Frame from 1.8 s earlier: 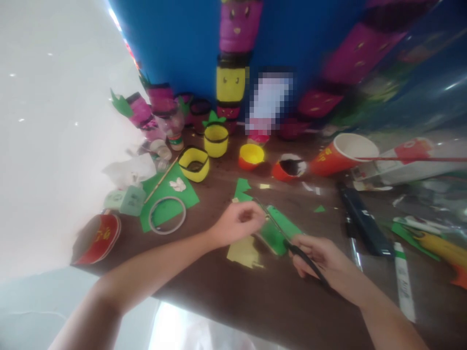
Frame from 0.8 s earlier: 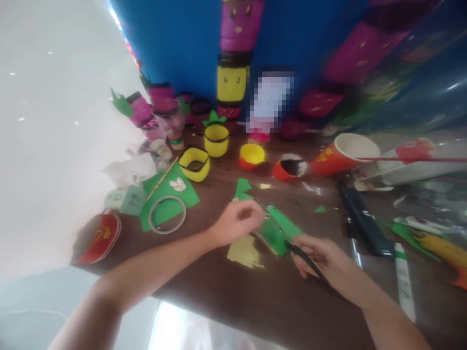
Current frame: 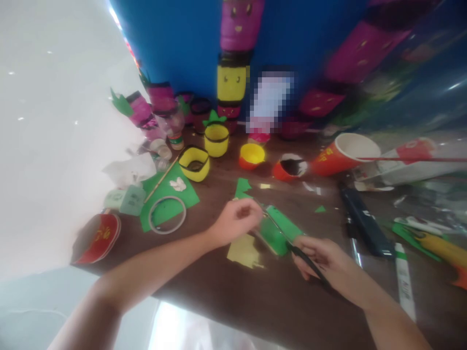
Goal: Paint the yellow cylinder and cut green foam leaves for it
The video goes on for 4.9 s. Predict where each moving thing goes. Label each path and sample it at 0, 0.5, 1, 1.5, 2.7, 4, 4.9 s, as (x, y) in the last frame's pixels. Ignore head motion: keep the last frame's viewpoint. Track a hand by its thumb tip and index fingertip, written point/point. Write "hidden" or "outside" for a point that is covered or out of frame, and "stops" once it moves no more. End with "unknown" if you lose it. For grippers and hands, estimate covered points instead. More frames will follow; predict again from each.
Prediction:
black-handled scissors: (294, 249) (294, 249) (295, 226) (309, 224) (312, 224) (283, 244) (278, 242)
small pale yellow cutout: (236, 200) (236, 200) (236, 200) (236, 200) hidden (267, 211) (265, 217)
left hand: (266, 215)/(259, 219) (265, 214)/(259, 217) (267, 215)/(262, 219) (258, 232)/(261, 232) (242, 204)/(243, 208) (270, 216)/(264, 219) (264, 213)/(258, 215)
right hand: (292, 258)/(309, 266) (295, 259)/(308, 265) (295, 233)/(301, 228) (298, 232)/(305, 230) (296, 232)/(300, 230) (275, 245)/(281, 257) (269, 248)/(280, 256)

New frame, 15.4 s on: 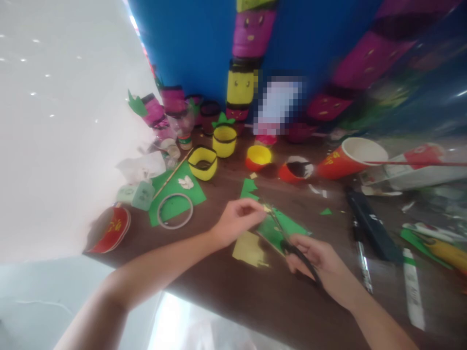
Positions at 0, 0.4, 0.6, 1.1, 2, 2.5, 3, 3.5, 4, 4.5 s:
black-handled scissors: (288, 246) (292, 244) (293, 249) (295, 252) (293, 249) stops
small pale yellow cutout: (266, 208) (263, 203) (259, 198) (257, 196) (272, 216) stops
left hand: (273, 213)/(264, 217) (265, 208)/(260, 211) (260, 203)/(257, 206) (258, 199)/(253, 203) (279, 222)/(269, 224) (277, 221)/(269, 223) (278, 221)/(270, 224) (278, 219)/(269, 223) stops
right hand: (278, 255)/(295, 259) (287, 249)/(298, 258) (288, 253)/(301, 263) (294, 262)/(301, 266) (285, 258)/(299, 263) (286, 257)/(301, 263) (285, 257)/(299, 262) (283, 255)/(301, 262) (280, 258)/(299, 261) (281, 256)/(295, 260)

